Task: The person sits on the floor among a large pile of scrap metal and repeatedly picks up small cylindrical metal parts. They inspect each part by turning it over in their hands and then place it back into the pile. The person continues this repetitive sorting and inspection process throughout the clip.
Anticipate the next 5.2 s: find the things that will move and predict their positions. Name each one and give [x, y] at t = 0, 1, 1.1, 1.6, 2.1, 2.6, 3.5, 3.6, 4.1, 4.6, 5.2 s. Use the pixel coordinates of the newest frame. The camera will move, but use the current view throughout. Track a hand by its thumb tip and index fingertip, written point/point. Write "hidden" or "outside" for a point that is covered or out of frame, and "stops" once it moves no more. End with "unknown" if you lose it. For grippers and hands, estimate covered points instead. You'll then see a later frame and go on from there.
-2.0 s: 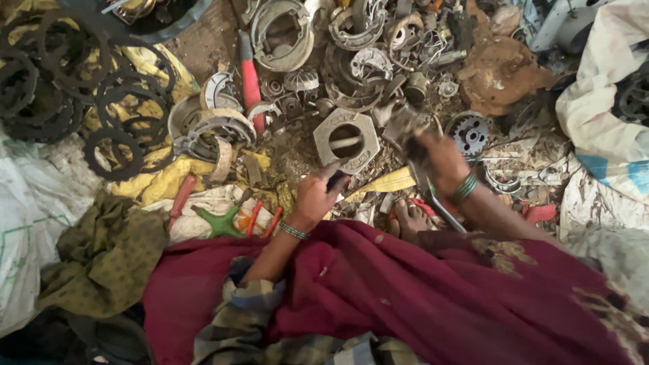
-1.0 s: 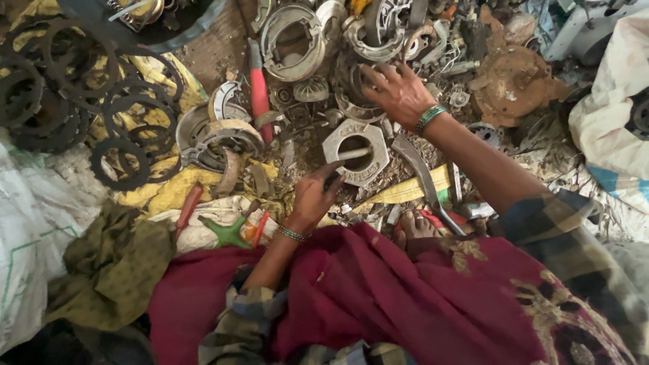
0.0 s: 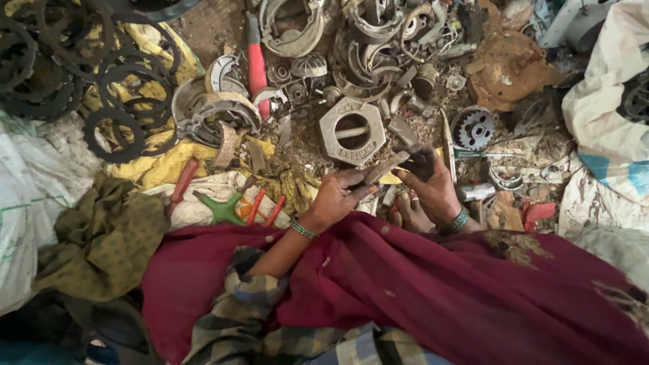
curved brake lining strip: [386, 166] [381, 179] [375, 169] [384, 174] [597, 118] hidden hidden hidden hidden hidden hidden
short curved brown metal strip: hidden hidden hidden hidden hidden hidden hidden hidden [421, 98] [422, 74] [401, 102]
left hand: [374, 191]/[371, 177] [373, 189]/[376, 179] [359, 175]/[362, 165] [359, 175]/[361, 167] [342, 163]/[342, 156] [336, 156]/[333, 149] [337, 158]/[335, 151] [340, 157]/[335, 148] [342, 159]/[341, 151] [344, 162]/[344, 155] [345, 164]/[344, 156]
right hand: [401, 176]/[410, 154] [400, 171]/[390, 164] [403, 170]/[392, 168] [402, 179]/[403, 180] [629, 104]/[625, 109] [446, 102]/[448, 93] [446, 65]/[442, 61] [442, 75]/[431, 68] [430, 102]/[422, 82] [431, 56]/[427, 37] [431, 107]/[441, 98]

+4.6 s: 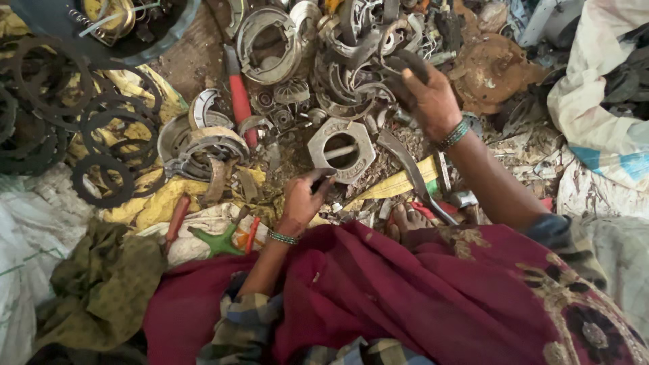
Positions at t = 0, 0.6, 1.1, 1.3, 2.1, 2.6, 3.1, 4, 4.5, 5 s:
grooved metal piston: [407, 91] [407, 91] [416, 85] [416, 101] [366, 184] [386, 148] [376, 145] [361, 182] [368, 188] [367, 187]
short curved brown metal strip: [399, 89] [387, 115] [387, 115] hidden hidden hidden hidden hidden hidden hidden
left hand: [333, 180]/[333, 172] [335, 181]/[334, 173] [338, 182]/[334, 174] [339, 181]/[333, 171] [353, 195]/[347, 161] [339, 176]/[338, 164] [342, 180]/[341, 170] [357, 195]/[354, 175] [358, 204]/[365, 184] [358, 206]/[357, 194]
right hand: [404, 72]/[399, 54] [417, 117]/[426, 107] [414, 96]/[427, 79] [410, 118]/[426, 102] [367, 197]/[361, 166] [373, 157]/[387, 128] [380, 158]/[392, 138] [383, 171]/[360, 180] [385, 170]/[362, 185] [386, 174]/[367, 184]

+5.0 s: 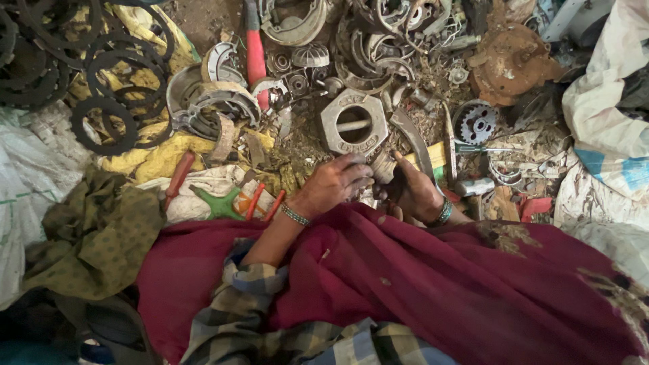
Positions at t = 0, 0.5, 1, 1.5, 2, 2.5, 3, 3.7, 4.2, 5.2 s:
grooved metal piston: [383, 167] [378, 161] [378, 164] [378, 167] [377, 173] [382, 176] stops
left hand: [370, 186]/[369, 174] [371, 170]/[364, 148] [371, 173]/[370, 149] [369, 174]/[369, 152] [368, 175]/[369, 166] [377, 202]/[387, 155] [374, 208]/[372, 157] [374, 203]/[373, 159] [376, 199]/[374, 160] [373, 197]/[374, 163]
right hand: [399, 156]/[378, 165] [396, 161]/[377, 150] [391, 174]/[379, 152] [397, 167]/[377, 158] [394, 166]/[369, 178] [398, 162]/[376, 198] [385, 178]/[374, 164] [387, 170]/[373, 166] [393, 166]/[376, 170] [392, 166]/[378, 166]

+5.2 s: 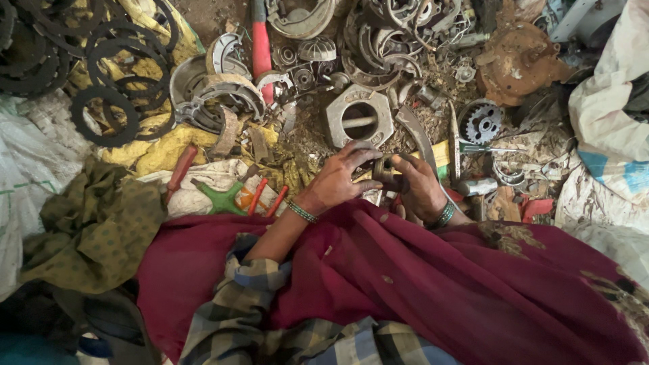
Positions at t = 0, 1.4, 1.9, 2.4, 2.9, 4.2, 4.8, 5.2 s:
grooved metal piston: [386, 171] [389, 166] [390, 162] [391, 159] [391, 163] [385, 169] [385, 170] [376, 178]
left hand: [379, 189]/[381, 155] [377, 183]/[376, 155] [369, 155]/[370, 145] [371, 168]/[374, 157] [356, 171]/[365, 154] [366, 167]/[366, 164] [362, 164]/[361, 162] [372, 176]/[361, 171]
right hand: [399, 158]/[385, 158] [404, 164]/[392, 150] [407, 163]/[398, 141] [398, 168]/[390, 144] [387, 176]/[390, 147] [384, 189]/[388, 148] [384, 185]/[390, 148] [383, 196]/[376, 159]

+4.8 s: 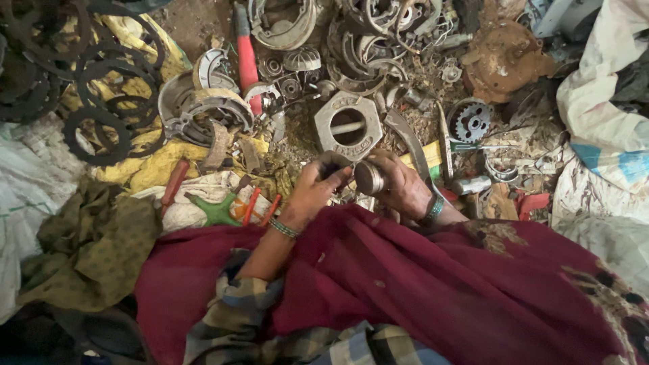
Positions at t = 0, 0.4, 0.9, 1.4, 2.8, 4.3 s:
grooved metal piston: [370, 177] [362, 186] [364, 192] [375, 179] [389, 169] [395, 159]
left hand: [347, 172]/[346, 170] [358, 184]/[348, 179] [343, 172]/[319, 180] [334, 175]/[320, 169] [385, 183]/[378, 150] [376, 164]/[378, 157]
right hand: [370, 192]/[373, 156] [370, 203]/[361, 166] [369, 206]/[360, 173] [365, 197]/[375, 164] [385, 192]/[394, 147] [396, 176]/[402, 147]

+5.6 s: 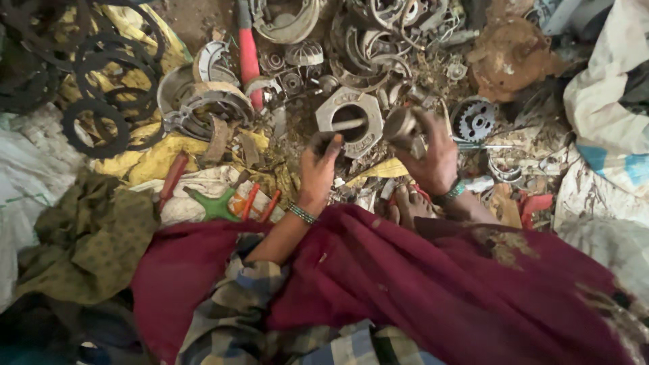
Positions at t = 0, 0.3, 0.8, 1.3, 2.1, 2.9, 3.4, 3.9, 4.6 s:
grooved metal piston: [402, 128] [393, 151] [410, 121] [421, 117] [387, 155] [393, 161] [386, 164] stops
left hand: [339, 140]/[340, 141] [338, 140]/[338, 142] [341, 142]/[341, 144] [342, 143]/[342, 146] [373, 163]/[374, 152] [377, 171]/[375, 160] [382, 174]/[374, 142] [373, 185]/[377, 147] [380, 185]/[380, 149]
right hand: [395, 148]/[418, 116] [377, 158]/[391, 123] [392, 135]/[411, 103] [404, 139]/[436, 105] [384, 176]/[403, 141] [387, 186]/[407, 145] [387, 184]/[405, 148] [389, 193]/[393, 155] [395, 187]/[399, 158]

